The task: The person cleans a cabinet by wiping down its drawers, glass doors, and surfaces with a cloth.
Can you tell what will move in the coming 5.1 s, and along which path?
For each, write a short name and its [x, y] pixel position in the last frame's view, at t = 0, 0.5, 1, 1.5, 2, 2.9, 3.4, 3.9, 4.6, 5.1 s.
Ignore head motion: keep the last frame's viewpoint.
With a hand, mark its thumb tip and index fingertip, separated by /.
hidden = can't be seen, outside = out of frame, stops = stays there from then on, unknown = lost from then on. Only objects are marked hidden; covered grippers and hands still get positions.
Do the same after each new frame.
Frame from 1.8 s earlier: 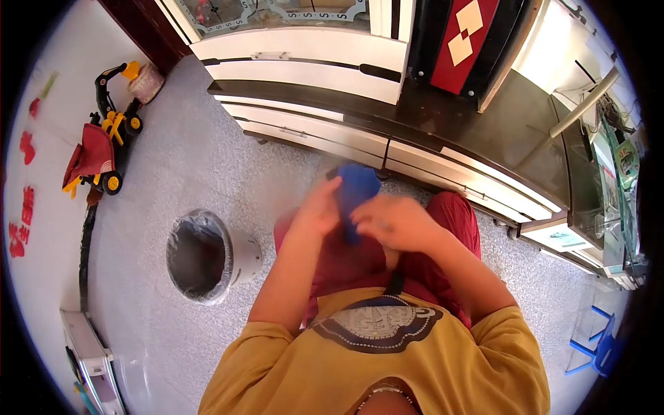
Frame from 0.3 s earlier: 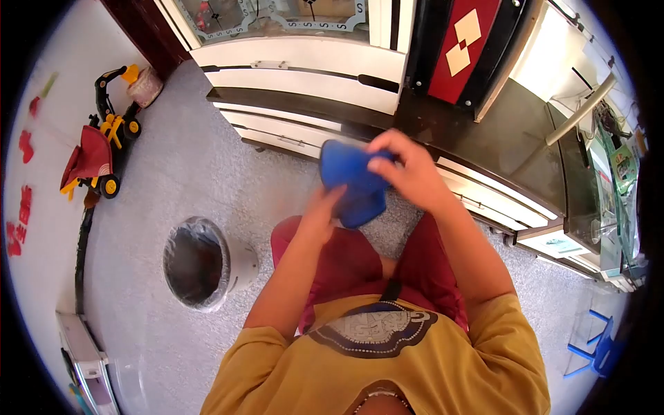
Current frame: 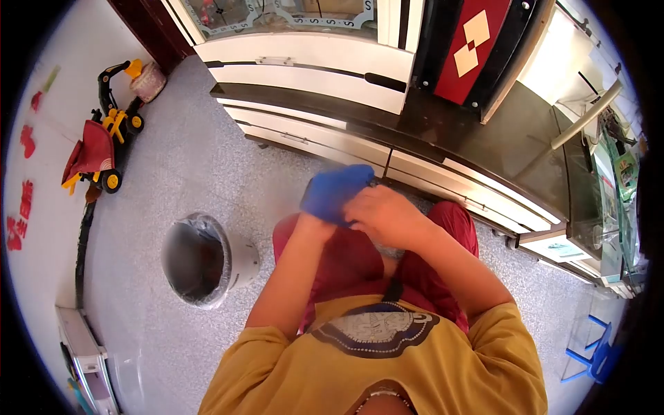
blue cleaning cloth: [334, 191] [353, 179] [305, 148] [281, 97] [222, 94] [304, 97] [270, 96] [224, 87] [323, 116] [302, 119]
left hand: [352, 180]/[361, 170] [294, 177]/[292, 171] [300, 136]/[299, 132] [286, 87]/[254, 96] [222, 86]/[211, 90] [337, 98]/[312, 88] [267, 87]/[248, 86] [219, 84]/[208, 87] [329, 114]/[309, 116] [301, 115]/[279, 121]
right hand: [357, 225]/[353, 212] [368, 172]/[378, 157] [401, 113]/[398, 105] [391, 132]/[386, 128] [332, 130]/[313, 126] [327, 114]/[309, 87] [324, 124]/[308, 97] [323, 124]/[304, 100] [329, 116]/[311, 99] [325, 117]/[310, 101]

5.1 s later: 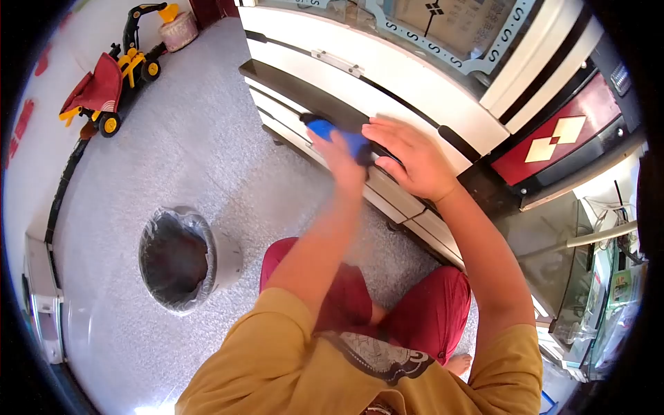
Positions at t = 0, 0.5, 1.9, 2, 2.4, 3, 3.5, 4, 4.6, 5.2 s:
blue cleaning cloth: [338, 137] [260, 97] [290, 143] [282, 137] [288, 140] [371, 206] [388, 231] [396, 236] [388, 225] [408, 244]
left hand: [340, 133]/[311, 129] [254, 85]/[260, 82] [279, 133]/[272, 138] [269, 127]/[267, 131] [280, 131]/[274, 134] [373, 207]/[360, 194] [384, 222]/[376, 212] [393, 227]/[386, 217] [388, 224]/[389, 226] [407, 242]/[407, 240]
right hand: [378, 159]/[368, 132] [375, 162]/[363, 138] [374, 163]/[366, 145] [374, 164]/[366, 146] [374, 164]/[367, 147] [374, 162]/[371, 151] [385, 179]/[380, 163] [385, 170]/[384, 161] [383, 243]/[397, 224] [410, 250]/[423, 239]

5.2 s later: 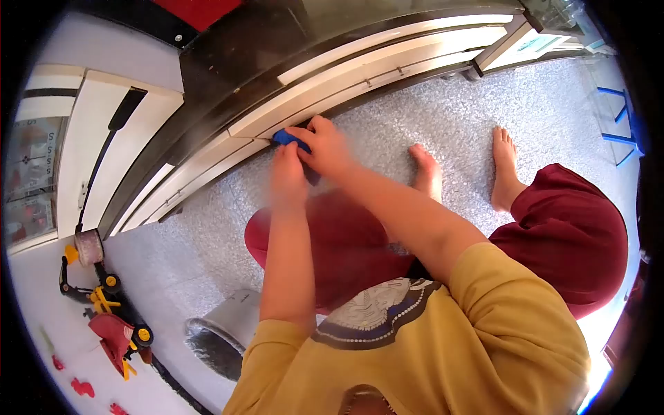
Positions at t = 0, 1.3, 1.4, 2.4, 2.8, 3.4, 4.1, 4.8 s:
blue cleaning cloth: [294, 145] [384, 102] [351, 118] [375, 112] [308, 143] [276, 166] [194, 84] outside
left hand: [293, 144]/[296, 139] [305, 136]/[311, 131] [304, 140]/[311, 135] [286, 151]/[293, 143] [269, 159]/[275, 151] [253, 162]/[273, 148] [125, 153]/[148, 139] [178, 134]/[171, 122]
right hand: [298, 149]/[290, 129] [380, 102]/[391, 85] [346, 119]/[353, 102] [368, 113]/[367, 96] [302, 143]/[293, 131] [286, 182]/[270, 169] [188, 135]/[178, 113] outside

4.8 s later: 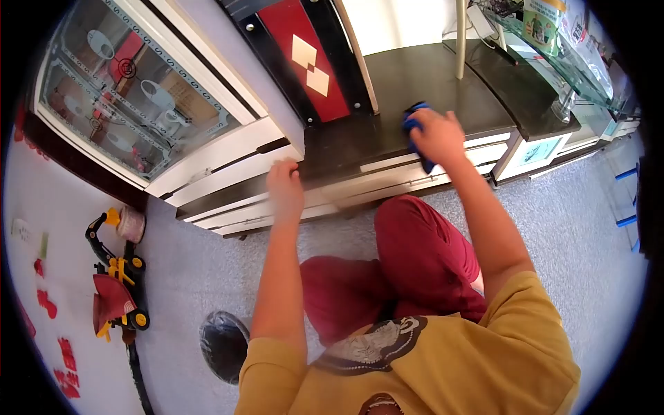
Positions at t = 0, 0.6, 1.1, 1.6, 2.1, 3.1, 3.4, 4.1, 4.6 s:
blue cleaning cloth: [418, 130] [343, 133] [433, 121] [403, 128] [290, 187] [268, 151] [273, 146] [152, 24] [237, 100]
left hand: [294, 175]/[294, 166] [314, 139]/[322, 130] [322, 141]/[327, 134] [319, 144]/[324, 133] [290, 207]/[275, 191] [270, 181]/[267, 170] [273, 189]/[268, 175] [284, 190]/[272, 174] [289, 187]/[276, 182]
right hand: [416, 129]/[414, 117] [328, 163]/[330, 148] [432, 120]/[432, 110] [399, 135]/[398, 121] [300, 200]/[285, 185] [280, 169]/[261, 157] [280, 158]/[269, 154] [141, 4]/outside [245, 111]/[229, 103]

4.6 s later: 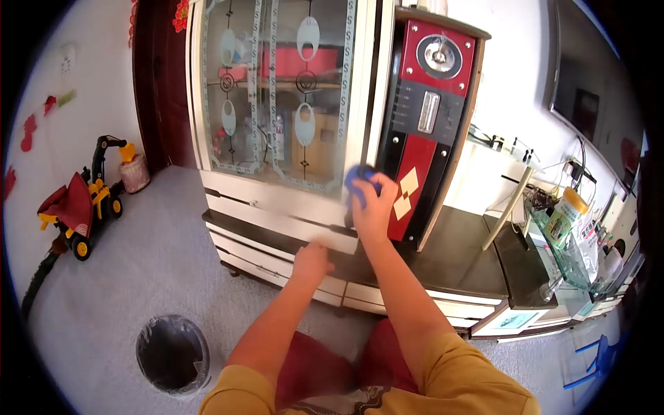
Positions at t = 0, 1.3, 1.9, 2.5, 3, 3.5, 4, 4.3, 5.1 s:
blue cleaning cloth: [359, 185] [364, 127] [370, 43] [359, 168] [368, 98] [351, 237] [295, 260] [294, 234] [211, 214]
left hand: [330, 267]/[322, 256] [351, 219]/[345, 181] [352, 220]/[345, 183] [328, 257]/[323, 230] [329, 262]/[325, 239] [309, 274]/[305, 255] [296, 255]/[288, 247] [305, 240]/[288, 227] [216, 210]/[209, 213]
right hand: [356, 196]/[355, 183] [363, 139]/[361, 122] [368, 39]/[369, 25] [357, 178]/[355, 166] [365, 101]/[366, 87] [351, 250]/[350, 239] [329, 264]/[324, 247] [323, 268]/[313, 257] [323, 268]/[317, 261]

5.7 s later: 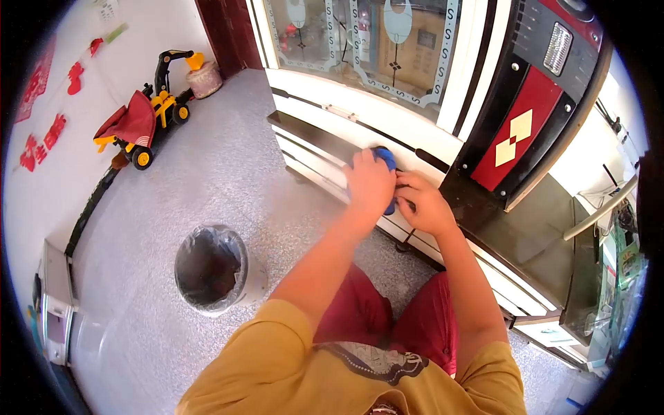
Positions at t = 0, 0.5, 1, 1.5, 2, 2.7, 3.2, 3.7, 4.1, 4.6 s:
blue cleaning cloth: [380, 172] [314, 135] [280, 121] [376, 167] [337, 149] [285, 123] [374, 168] [348, 150] [288, 123] [306, 133]
left hand: [391, 173]/[378, 168] [321, 130]/[308, 130] [288, 116]/[282, 117] [385, 172]/[375, 162] [340, 143]/[330, 141] [292, 118]/[285, 117] [385, 167]/[374, 161] [350, 141]/[336, 135] [292, 116]/[284, 113] [310, 126]/[301, 124]
right hand: [401, 200]/[395, 193] [406, 194]/[398, 189] [409, 191]/[401, 186] [410, 192]/[405, 189] [415, 190]/[413, 192] stops

